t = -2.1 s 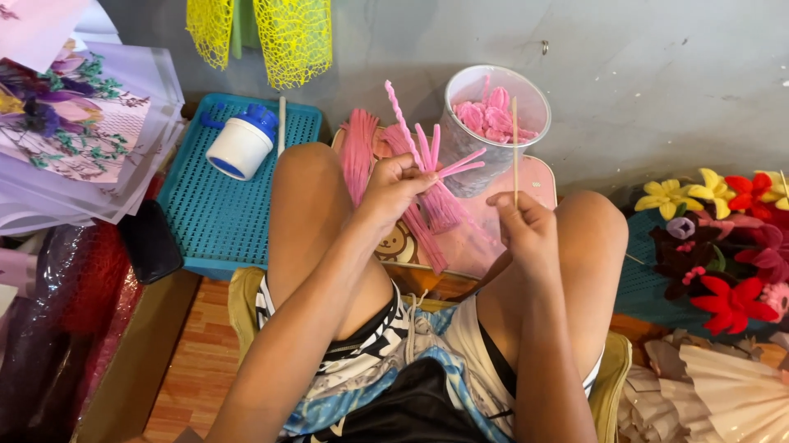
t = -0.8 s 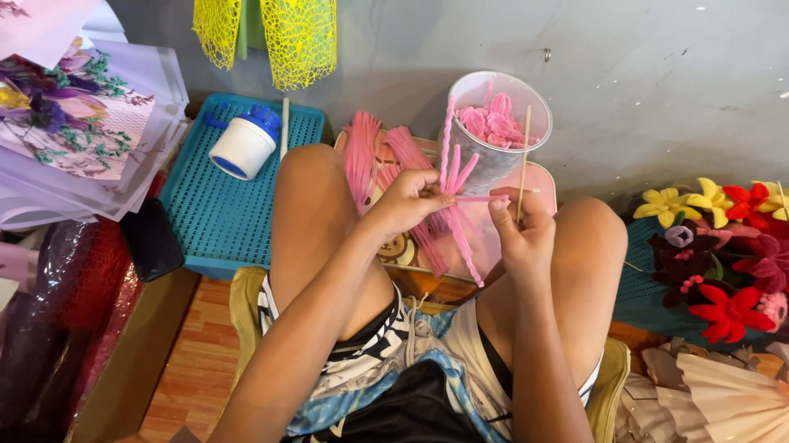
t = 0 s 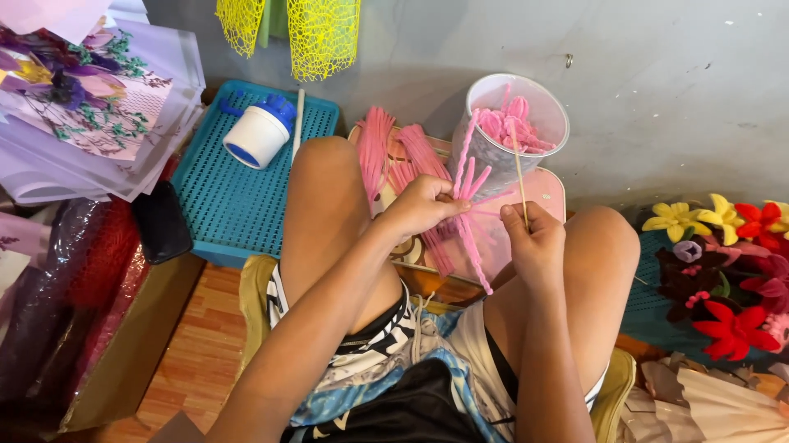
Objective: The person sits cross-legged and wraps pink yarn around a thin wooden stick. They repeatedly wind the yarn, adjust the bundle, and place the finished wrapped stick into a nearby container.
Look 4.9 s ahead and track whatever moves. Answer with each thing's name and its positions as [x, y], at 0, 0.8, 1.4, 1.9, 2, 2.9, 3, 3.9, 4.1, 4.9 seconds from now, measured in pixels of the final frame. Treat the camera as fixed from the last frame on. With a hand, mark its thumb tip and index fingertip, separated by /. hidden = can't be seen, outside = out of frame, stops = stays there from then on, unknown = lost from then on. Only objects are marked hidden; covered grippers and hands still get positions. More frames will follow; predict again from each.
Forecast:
pink pipe cleaner bundle: [462, 201] [476, 222] [476, 227] [466, 221] [467, 214] [431, 156] [446, 162] [508, 204] [487, 208] [484, 213]
thin wooden stick: [519, 172] [517, 176] [538, 184] [522, 187] [504, 185] [541, 200] [497, 199] [546, 182] [508, 185] [548, 166]
left hand: [467, 205]/[460, 208] [471, 234]/[473, 228] [474, 230]/[475, 237] [464, 223]/[466, 229] [467, 216]/[471, 220] [437, 160]/[429, 160] [451, 164]/[439, 170] [505, 207]/[525, 193] [477, 180]/[506, 188] [487, 219]/[508, 197]
right hand: [509, 208]/[504, 218] [503, 210]/[506, 218] [514, 222]/[510, 230] [509, 215]/[503, 227] [503, 218]/[500, 233] [526, 220]/[506, 235] [491, 223]/[476, 230] [501, 208]/[494, 224] [487, 222]/[484, 242] [516, 212]/[515, 209]

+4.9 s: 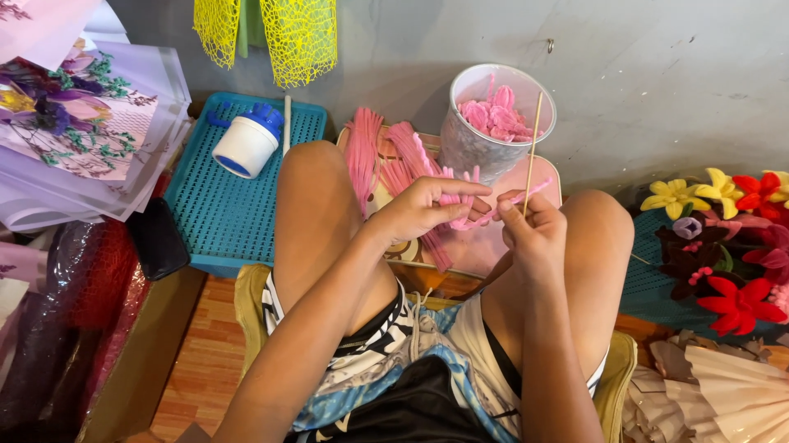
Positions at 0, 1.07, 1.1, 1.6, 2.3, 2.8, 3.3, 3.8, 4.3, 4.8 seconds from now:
pink pipe cleaner bundle: [472, 206] [467, 189] [467, 188] [452, 196] [460, 192] [461, 239] [443, 242] [455, 206] [459, 186] [443, 178]
thin wooden stick: [533, 154] [500, 167] [498, 168] [460, 177] [485, 167] [493, 161] [474, 170] [504, 156] [545, 168] [533, 151]
left hand: [474, 211]/[494, 187] [476, 193]/[491, 164] [476, 191]/[491, 163] [469, 189]/[481, 172] [474, 185]/[482, 158] [473, 250]/[494, 249] [459, 273]/[472, 272] [464, 229]/[489, 192] [482, 194]/[479, 187] [467, 178]/[465, 175]
right hand: [505, 202]/[503, 199] [487, 202]/[479, 220] [486, 202]/[479, 220] [461, 209]/[459, 230] [478, 203]/[469, 221] [481, 206]/[477, 205] [466, 216]/[459, 218] [479, 203]/[473, 215] [500, 201]/[492, 212] [515, 194]/[511, 200]

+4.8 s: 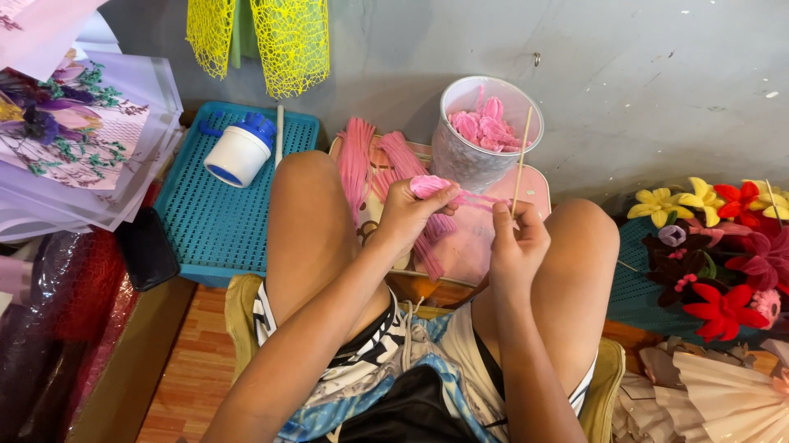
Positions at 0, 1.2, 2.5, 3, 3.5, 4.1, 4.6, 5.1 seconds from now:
pink pipe cleaner bundle: [434, 188] [418, 178] [442, 194] [428, 202] [438, 192] [429, 193] [438, 201] [449, 223]
thin wooden stick: [521, 162] [455, 171] [504, 177] [461, 186] [518, 178] [460, 190] [480, 193] [436, 238]
left hand: [458, 189]/[456, 185] [438, 169]/[437, 163] [465, 200]/[467, 195] [437, 213]/[439, 208] [457, 196]/[456, 192] [451, 201]/[445, 197] [452, 205]/[451, 204] [451, 210]/[448, 226]
right hand: [504, 204]/[501, 210] [448, 217]/[440, 221] [459, 210]/[457, 215] [458, 211]/[460, 213] [461, 210]/[464, 216] [453, 213]/[451, 213] [455, 211]/[465, 208] [440, 226]/[448, 226]

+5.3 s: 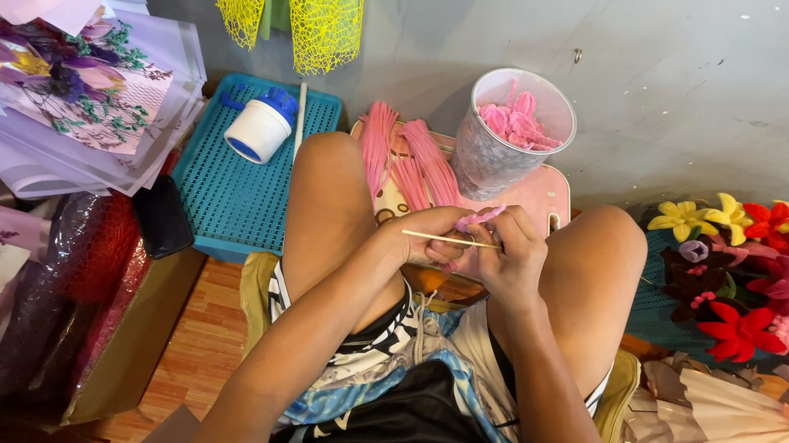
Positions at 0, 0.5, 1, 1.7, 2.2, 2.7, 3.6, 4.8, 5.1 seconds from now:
pink pipe cleaner bundle: [476, 219] [458, 200] [475, 190] [463, 184] [467, 183] [473, 178] [472, 181] [470, 176] [474, 186]
thin wooden stick: [451, 240] [503, 210] [497, 172] [500, 169] [517, 172] [523, 170] [528, 176] [508, 171] [503, 172]
left hand: [484, 216]/[471, 231] [477, 191]/[476, 182] [478, 190]/[469, 191] [465, 175]/[464, 176] [488, 203]/[481, 193] [497, 205]/[488, 207] [490, 203]/[484, 203] [483, 186]/[479, 182] [490, 200]/[486, 191]
right hand: [469, 217]/[479, 225] [512, 198]/[478, 217] [484, 208]/[472, 227] [484, 206]/[464, 219] [494, 213]/[479, 223] [494, 218]/[482, 230] [496, 213]/[483, 223] [488, 219]/[479, 226] [486, 214]/[477, 216]

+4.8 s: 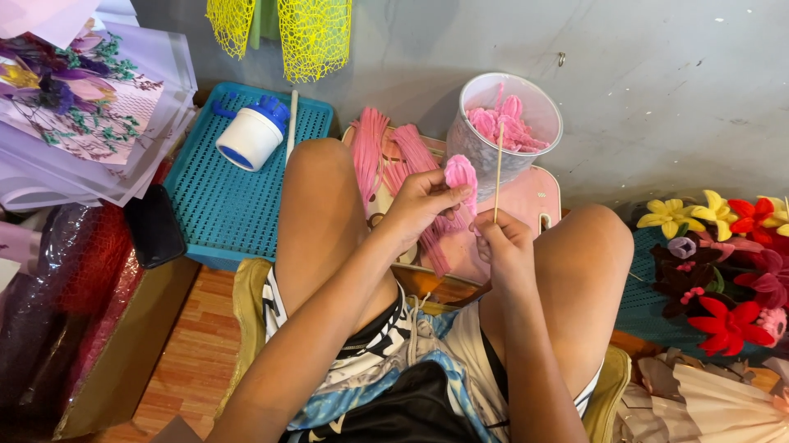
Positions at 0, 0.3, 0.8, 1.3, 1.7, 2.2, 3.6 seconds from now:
pink pipe cleaner bundle: [461, 178] [465, 188] [454, 192] [447, 203] [462, 211] [447, 234] [468, 200]
thin wooden stick: [498, 172] [493, 173] [472, 197] [429, 213] [498, 187] [430, 221] [524, 167]
left hand: [474, 187]/[470, 184] [481, 201]/[477, 192] [473, 208]/[468, 205] [464, 212]/[455, 211] [486, 233]/[490, 218] [461, 227]/[459, 225] [475, 212]/[481, 197]
right hand: [480, 220]/[471, 227] [478, 215]/[469, 217] [470, 216]/[467, 221] [466, 224]/[466, 228] [485, 225]/[481, 242] [468, 236]/[468, 242] [498, 215]/[493, 233]

